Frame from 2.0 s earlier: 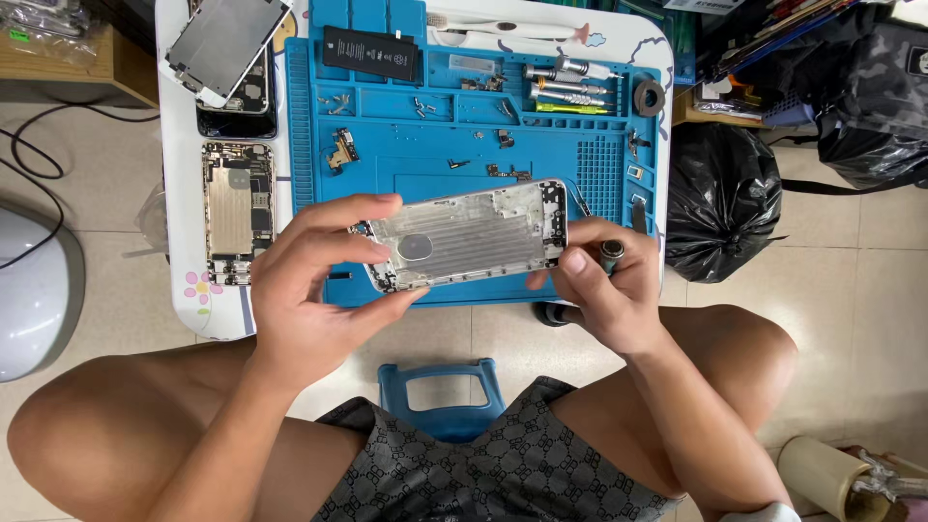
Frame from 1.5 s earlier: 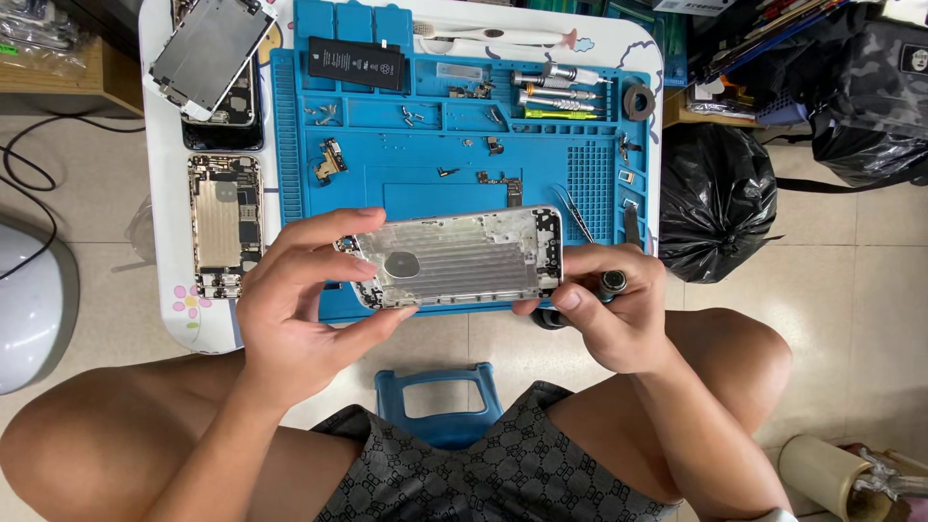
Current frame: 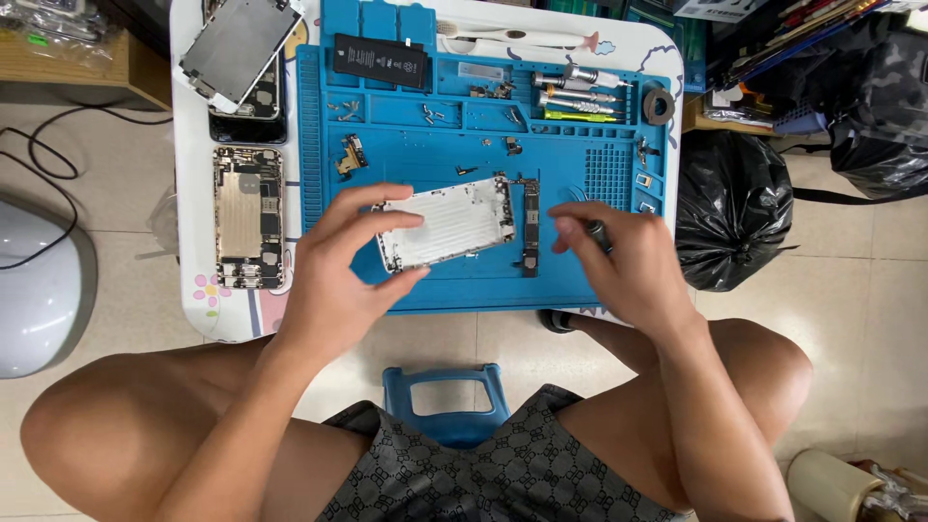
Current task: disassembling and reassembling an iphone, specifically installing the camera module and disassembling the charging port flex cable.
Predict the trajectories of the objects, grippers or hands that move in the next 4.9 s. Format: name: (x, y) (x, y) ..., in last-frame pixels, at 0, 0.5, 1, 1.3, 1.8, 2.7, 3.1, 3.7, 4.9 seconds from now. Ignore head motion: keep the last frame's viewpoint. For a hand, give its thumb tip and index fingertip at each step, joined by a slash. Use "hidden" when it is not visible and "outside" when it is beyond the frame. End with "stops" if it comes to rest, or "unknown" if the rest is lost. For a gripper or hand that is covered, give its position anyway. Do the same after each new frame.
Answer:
teal precision screwdriver: (594, 232) (677, 193) (683, 173) (705, 148) (659, 154) (635, 160) stops
charging port flex cable: (351, 154) (351, 154) (351, 154) (351, 154) (351, 154) (351, 154) (403, 178) (487, 217) (503, 198)
left hand: (426, 263)/(419, 223) (425, 249)/(434, 192) (417, 255)/(426, 193) (418, 250)/(426, 202) (411, 250)/(426, 210) (335, 177)/(314, 162) (339, 172)/(331, 163) (470, 222)/(482, 215) (472, 202)/(481, 188)
right hand: (564, 223)/(551, 212) (684, 156)/(664, 185) (692, 163)/(682, 161) (710, 159)/(712, 143) (658, 180)/(664, 166) (612, 168)/(612, 170) (570, 181)/(573, 178) (512, 213)/(499, 196) (528, 198)/(518, 183)

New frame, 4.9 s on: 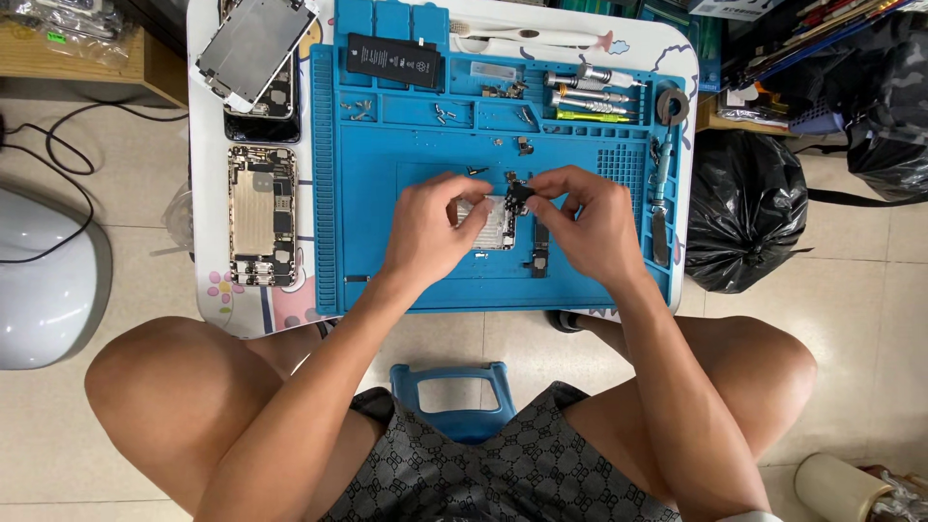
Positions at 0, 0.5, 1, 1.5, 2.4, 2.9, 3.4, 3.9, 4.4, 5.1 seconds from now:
charging port flex cable: (516, 199) (507, 211) (501, 212) stops
left hand: (485, 202)/(495, 188) (479, 234)/(486, 231) (480, 234)/(482, 220) (481, 234)/(487, 208) (482, 229)/(480, 236) (480, 233)/(483, 238) (477, 234)/(486, 232) stops
right hand: (542, 199)/(532, 183) (531, 211)/(517, 198) (525, 211)/(514, 201) (523, 212)/(514, 204) (509, 214)/(510, 201) (508, 217)/(511, 204) (509, 217)/(511, 206) (518, 220)/(508, 205) (515, 220)/(509, 202) (522, 217)/(515, 218)

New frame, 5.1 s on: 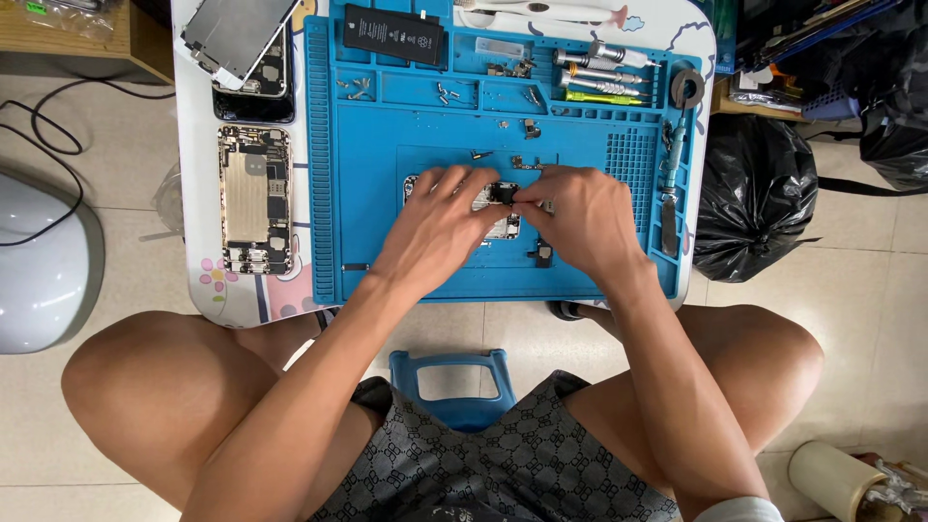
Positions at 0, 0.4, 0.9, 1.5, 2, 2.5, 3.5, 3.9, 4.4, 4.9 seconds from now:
left hand: (488, 221)/(496, 218) (486, 225)/(492, 212) (483, 222)/(508, 199) (479, 223)/(507, 203) (481, 223)/(509, 210) (476, 217)/(505, 209) (467, 208)/(487, 199) (459, 205)/(479, 200) stops
right hand: (529, 204)/(522, 205) (520, 229)/(519, 222) (511, 245)/(515, 208) (513, 257)/(516, 218) (521, 257)/(521, 221) (518, 255)/(517, 221) (495, 252)/(506, 200) (486, 248)/(500, 199) stops

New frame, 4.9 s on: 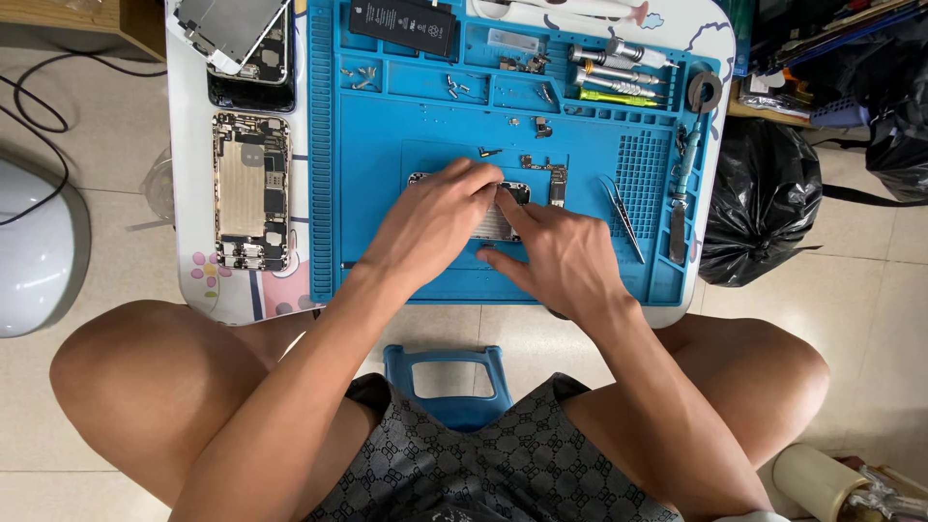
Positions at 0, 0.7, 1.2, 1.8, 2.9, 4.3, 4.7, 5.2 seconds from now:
silver iPhone rear housing: (486, 215) (485, 215) (485, 216) (484, 215) (483, 218) (468, 207) stops
curved metal tweezers: (625, 222) (625, 222) (625, 222) (625, 222) (625, 222) (607, 202) (571, 201) (572, 199)
left hand: (472, 200)/(486, 200) (466, 202)/(487, 199) (459, 208)/(487, 203) (457, 212)/(485, 203) (461, 216)/(491, 205) (483, 209)/(517, 196) (487, 212)/(515, 199) (479, 214)/(518, 200)
right hand: (487, 254)/(501, 198) (488, 245)/(504, 193) (491, 251)/(502, 200) (509, 230)/(505, 199) (504, 226)/(503, 203) (577, 193)/(594, 162) (551, 198)/(552, 186) (558, 193)/(551, 187)

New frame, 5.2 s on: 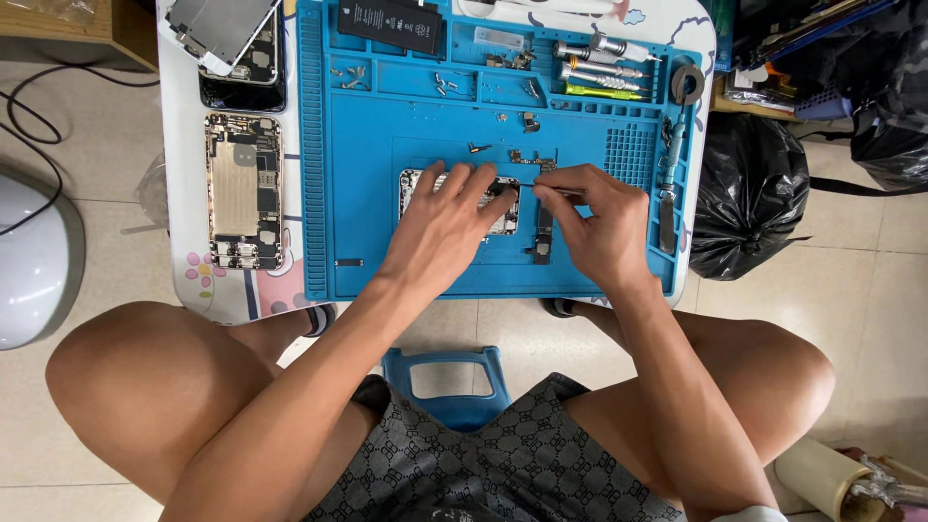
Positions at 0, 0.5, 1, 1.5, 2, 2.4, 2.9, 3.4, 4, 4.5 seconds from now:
curved metal tweezers: (560, 190) (568, 175) (562, 205) (554, 204) (553, 202) (555, 204) (554, 210) stops
left hand: (469, 209)/(508, 194) (473, 207)/(508, 198) (472, 208)/(509, 197) (471, 207)/(510, 195) (467, 207)/(508, 196) (473, 210)/(507, 197) (482, 222)/(505, 207) (498, 230)/(506, 206) (503, 236)/(509, 206) (502, 242)/(507, 207)
right hand: (546, 185)/(538, 179) (565, 176)/(554, 148) (552, 205)/(554, 199) (546, 205)/(546, 201) (547, 205)/(544, 203) (546, 203)/(547, 205) (544, 210)/(547, 211) stops

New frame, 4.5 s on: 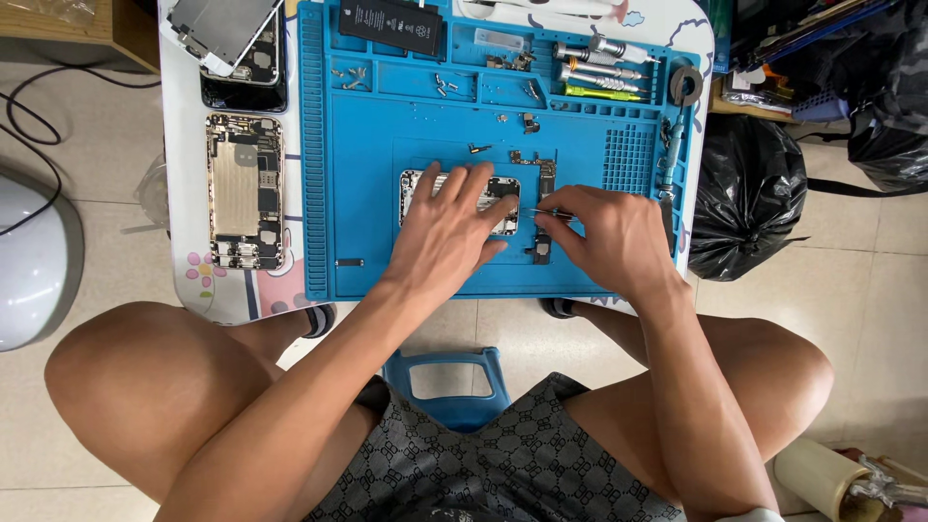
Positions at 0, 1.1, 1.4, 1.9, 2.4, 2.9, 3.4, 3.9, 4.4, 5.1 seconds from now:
teal precision screwdriver: (673, 149) (673, 149) (673, 149) (673, 149) (673, 149) (673, 149) (690, 129) (725, 148) (621, 201) (611, 200)
curved metal tweezers: (554, 213) (548, 210) (550, 200) (552, 199) (619, 169) (627, 177) (626, 197) (626, 197) hidden hidden
left hand: (504, 243)/(508, 208) (514, 250)/(506, 215) (508, 243)/(511, 216) (511, 243)/(509, 218) (501, 236)/(508, 211) (506, 232)/(506, 205) (510, 237)/(506, 200) (479, 207)/(481, 190) (475, 270)/(462, 284) (477, 260)/(476, 272)
right hand: (545, 215)/(545, 213) (535, 212)/(529, 227) (538, 207)/(537, 246) (536, 206)/(532, 238) (611, 171)/(621, 163) (621, 183)/(634, 178) (669, 155)/(686, 157) (717, 150)/(724, 144) (646, 179)/(621, 188) (626, 182)/(608, 188)

